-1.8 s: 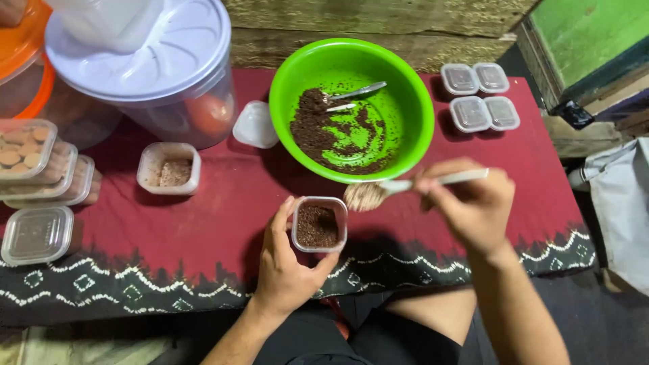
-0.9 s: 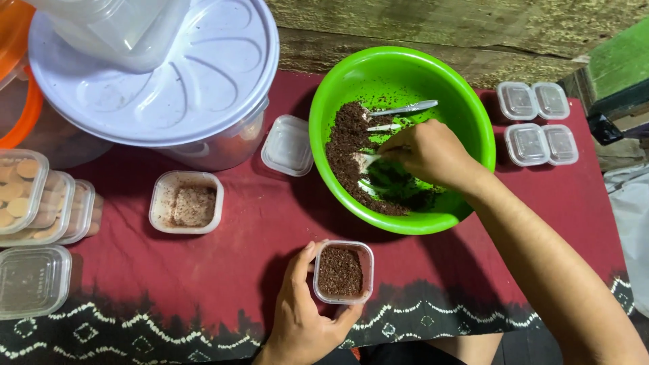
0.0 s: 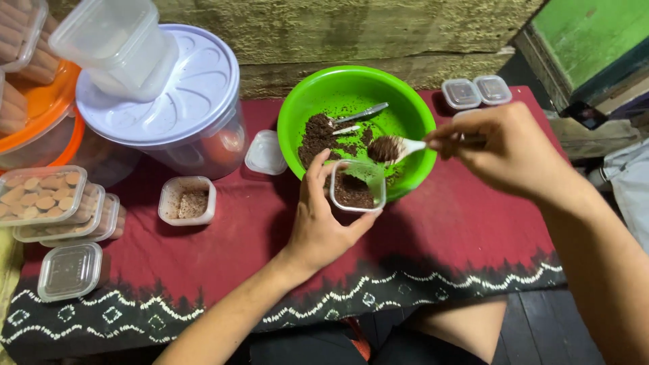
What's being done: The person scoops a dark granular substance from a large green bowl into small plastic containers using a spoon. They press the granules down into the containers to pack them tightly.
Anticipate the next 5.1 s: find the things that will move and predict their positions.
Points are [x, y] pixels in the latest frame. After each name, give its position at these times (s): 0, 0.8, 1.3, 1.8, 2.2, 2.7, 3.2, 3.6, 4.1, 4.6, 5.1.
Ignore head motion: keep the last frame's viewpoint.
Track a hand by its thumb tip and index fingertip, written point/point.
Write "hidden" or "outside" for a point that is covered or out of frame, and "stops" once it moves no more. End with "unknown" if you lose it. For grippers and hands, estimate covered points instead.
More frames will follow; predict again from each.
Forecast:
small clear container of dark granules: [357, 188] [361, 276] [360, 274] [360, 272] [359, 272] [358, 271] [356, 271] [355, 274] [354, 274] [355, 275] [340, 266]
white plastic spoon: [418, 145] [384, 288] [375, 276] [376, 272] [376, 277] [369, 276] [405, 181] [380, 157] stops
metal spoon: [356, 116] [356, 116] [356, 116] [356, 116] [356, 116] [356, 116] [356, 116] [356, 116] [352, 118] [369, 105] [389, 118]
left hand: [378, 211]/[326, 152] [381, 291]/[346, 248] [370, 276]/[342, 247] [374, 279]/[342, 250] [377, 281]/[341, 250] [373, 276]/[339, 250] [382, 285]/[334, 249] [381, 289]/[333, 250] [380, 288]/[331, 249] [382, 289]/[333, 251] [354, 291]/[315, 241]
right hand: [439, 149]/[426, 140] [416, 307]/[392, 282] [400, 292]/[378, 273] [407, 295]/[380, 268] [415, 304]/[383, 274] [395, 299]/[371, 273] [420, 184]/[423, 183] [391, 134]/[396, 137] [380, 122]/[377, 122] [396, 125]/[395, 119] [420, 132]/[407, 119]

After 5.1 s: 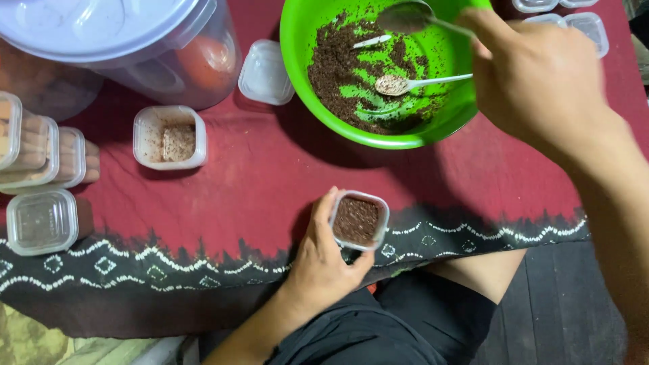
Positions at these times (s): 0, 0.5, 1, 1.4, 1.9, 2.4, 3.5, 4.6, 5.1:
metal spoon: [438, 22] [378, 212] [368, 211] [369, 217] [375, 225] [379, 226] [379, 219] [384, 227] [381, 224]
left hand: [373, 246]/[330, 191] [370, 233]/[324, 187] [355, 244]/[325, 190] [354, 246]/[326, 190] [356, 243]/[328, 191] [364, 233]/[330, 197] [374, 228]/[333, 205] [379, 240]/[331, 188] [378, 244]/[333, 186]
right hand: [482, 45]/[466, 23] [415, 227]/[390, 203] [410, 224]/[364, 209] [412, 227]/[374, 215] [442, 237]/[376, 223] [423, 253]/[378, 222] [417, 243]/[383, 219] [422, 260]/[387, 228] [426, 254]/[383, 219]

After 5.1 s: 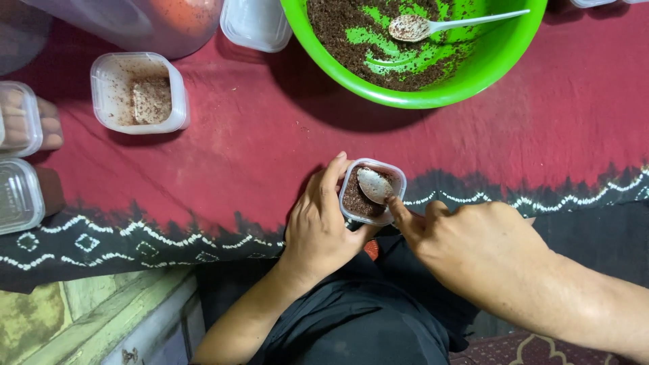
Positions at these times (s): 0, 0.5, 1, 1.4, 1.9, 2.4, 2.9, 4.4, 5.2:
small clear container of dark granules: [371, 192] [377, 197] [389, 194] [388, 191] [389, 192] [388, 194] [398, 189] [417, 185] [413, 188]
metal spoon: [392, 200] [405, 210] [409, 202] [405, 198] [409, 203] [407, 200] [420, 202] [423, 196] [421, 197]
left hand: [387, 219]/[338, 157] [381, 222]/[349, 155] [405, 201]/[368, 168] [405, 203]/[367, 166] [409, 199]/[366, 168] [392, 224]/[370, 151] [409, 208]/[391, 146] [429, 208]/[399, 151] [423, 201]/[396, 152]
right hand: [440, 231]/[393, 192] [445, 250]/[405, 207] [439, 235]/[410, 202] [430, 227]/[410, 201] [441, 242]/[411, 202] [433, 231]/[412, 196] [459, 241]/[423, 202] [445, 224]/[431, 210] [450, 227]/[425, 204]

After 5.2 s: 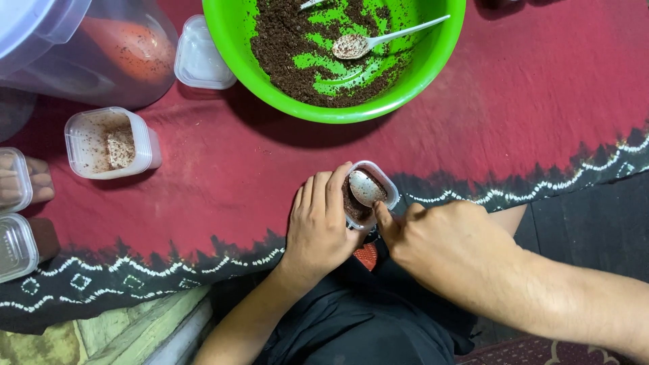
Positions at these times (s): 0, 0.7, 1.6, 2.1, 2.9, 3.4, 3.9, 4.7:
metal spoon: [382, 203] [387, 208] [385, 203] [400, 204] [398, 196] [393, 189] [401, 182] [396, 195]
left hand: [381, 207]/[346, 164] [375, 204]/[345, 166] [378, 212]/[351, 166] [377, 224]/[375, 163] [372, 228]/[384, 161] [343, 205]/[358, 140] [368, 219]/[357, 147] [360, 223]/[363, 146]
right hand: [412, 229]/[387, 209] [409, 246]/[387, 210] [405, 225]/[385, 202] [431, 226]/[420, 219] [440, 216]/[405, 198] [438, 209]/[388, 183] [438, 197]/[399, 179] [432, 195]/[422, 196]

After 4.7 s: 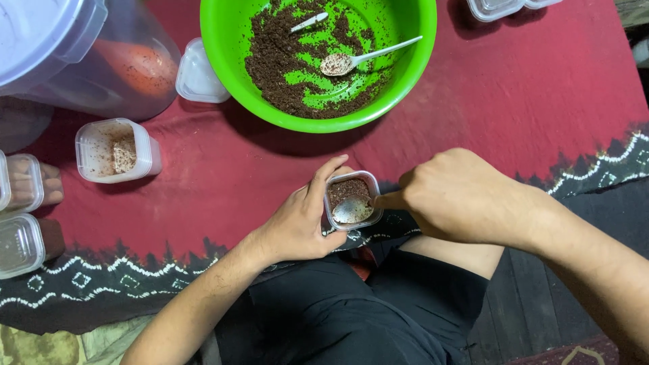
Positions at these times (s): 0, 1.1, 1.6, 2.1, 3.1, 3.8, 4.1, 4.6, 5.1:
small clear container of dark granules: [352, 201] [354, 202] [332, 186] stops
metal spoon: [377, 204] [392, 191] [387, 161] [365, 28] [390, 17] outside outside outside outside
small white measuring scoop: [309, 22] [309, 22] [309, 22] [309, 22] [309, 22] [322, 21] [322, 26] outside outside
left hand: [343, 230]/[343, 157] [359, 238]/[343, 163] [342, 219]/[317, 151] [249, 158]/[245, 166] [242, 65]/[235, 59] [320, 13]/[317, 6] [319, 21]/[316, 22] outside outside
right hand: [410, 204]/[402, 205] [450, 201]/[388, 184] [420, 179]/[387, 155] [398, 41]/[372, 26] [411, 8]/[413, 7] outside outside outside outside

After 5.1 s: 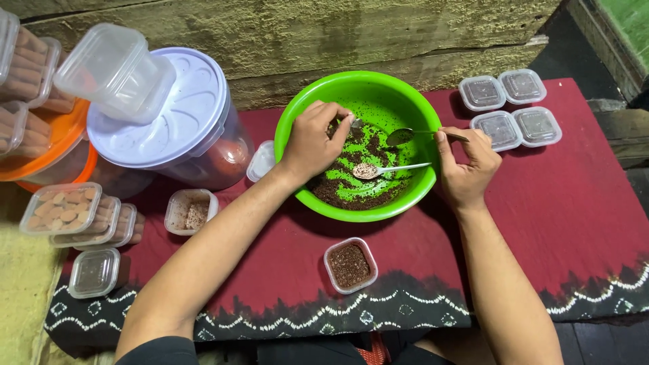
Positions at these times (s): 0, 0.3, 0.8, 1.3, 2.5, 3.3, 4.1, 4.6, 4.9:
white plastic spoon: [388, 169] [388, 169] [388, 169] [388, 169] [231, 165] [172, 238] stops
metal spoon: [426, 133] [425, 133] [420, 132] [422, 133] [430, 126] [421, 131] [437, 119] [428, 127] [414, 133]
small white measuring scoop: [351, 120] [335, 110] [187, 209] hidden hidden [201, 215] stops
large green bowl: [358, 146] [358, 146] [358, 146] [358, 146] [358, 146] [358, 146] [373, 128] stops
left hand: [347, 116]/[352, 116] [323, 111]/[326, 108] [169, 228]/[173, 227] [215, 238]/[216, 200] [232, 166]/[231, 159] [203, 238]/[191, 232] [329, 172]/[290, 147] [321, 156]/[310, 135] [310, 168]/[307, 148]
right hand: [438, 129]/[438, 133] [437, 129]/[438, 134] [437, 128]/[438, 133] [438, 131]/[439, 135] [456, 125]/[455, 125] [441, 128]/[440, 130] [458, 121]/[461, 121] [444, 127]/[447, 127] [428, 130]/[434, 133]

